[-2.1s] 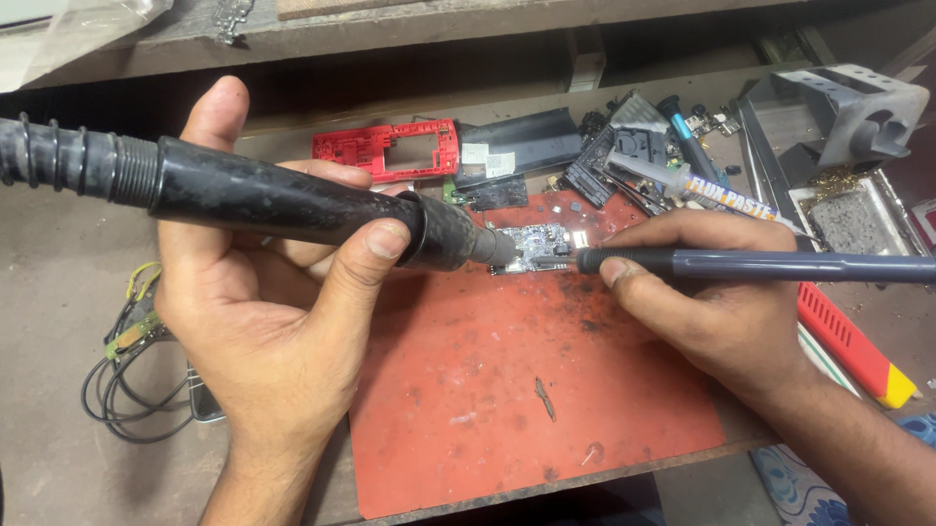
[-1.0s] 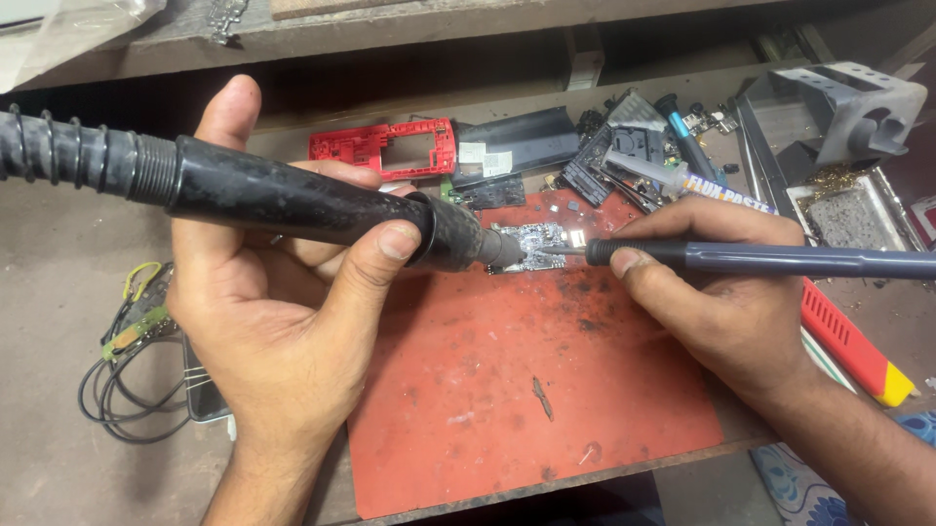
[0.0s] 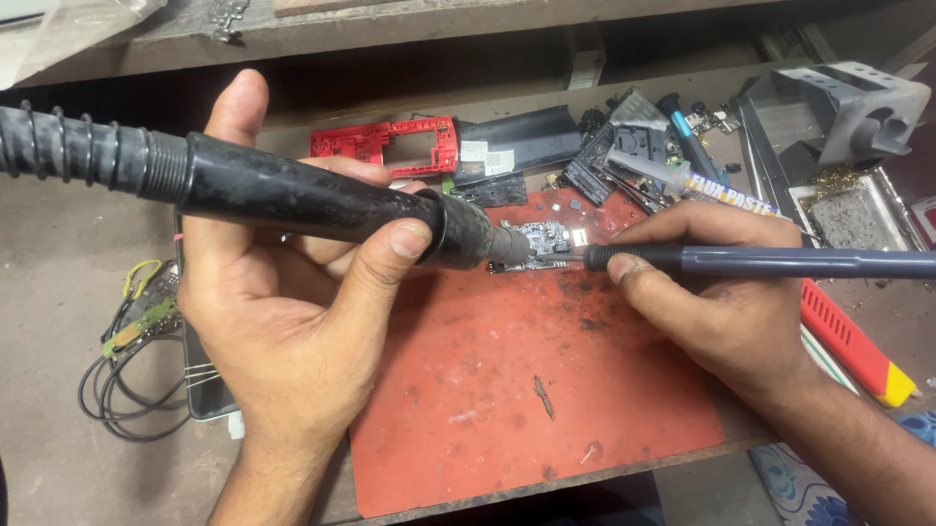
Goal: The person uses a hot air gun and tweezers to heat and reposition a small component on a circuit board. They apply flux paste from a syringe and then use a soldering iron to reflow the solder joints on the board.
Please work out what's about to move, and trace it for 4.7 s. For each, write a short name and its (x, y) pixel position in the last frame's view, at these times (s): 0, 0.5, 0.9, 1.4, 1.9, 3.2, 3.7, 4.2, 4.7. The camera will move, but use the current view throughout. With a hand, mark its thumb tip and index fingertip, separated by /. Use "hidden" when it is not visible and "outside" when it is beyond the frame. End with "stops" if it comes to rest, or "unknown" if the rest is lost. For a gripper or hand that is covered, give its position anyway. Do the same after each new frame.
black hot air gun: (316, 202) (309, 201) (290, 199) (294, 201) stops
left hand: (415, 220)/(240, 87) (407, 222)/(233, 96) (391, 216)/(216, 96) (395, 218)/(220, 94) stops

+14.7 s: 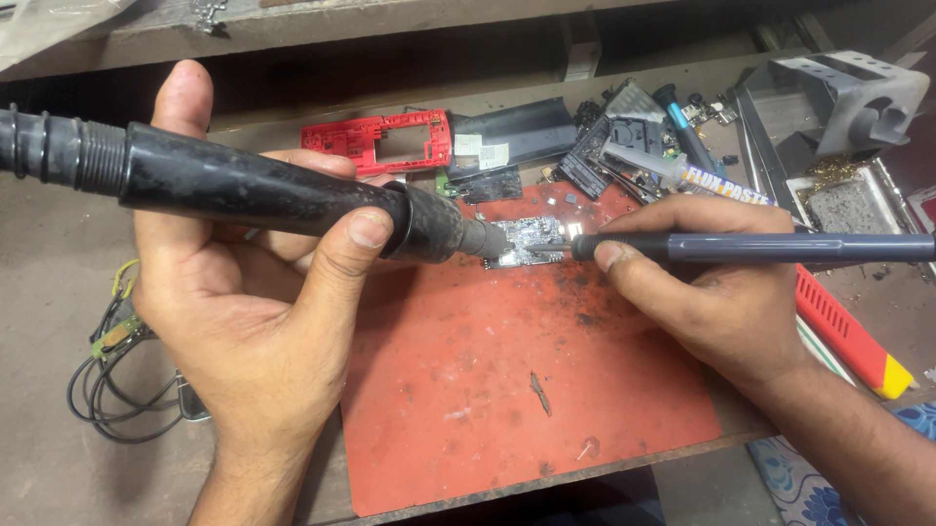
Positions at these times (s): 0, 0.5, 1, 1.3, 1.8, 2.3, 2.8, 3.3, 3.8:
left hand: (376, 211)/(191, 85) (378, 211)/(193, 83) (378, 212)/(192, 86) (379, 212)/(192, 85) (379, 212)/(196, 86) (381, 215)/(194, 88) (376, 208)/(190, 85) (368, 207)/(185, 99) (365, 209)/(185, 105)

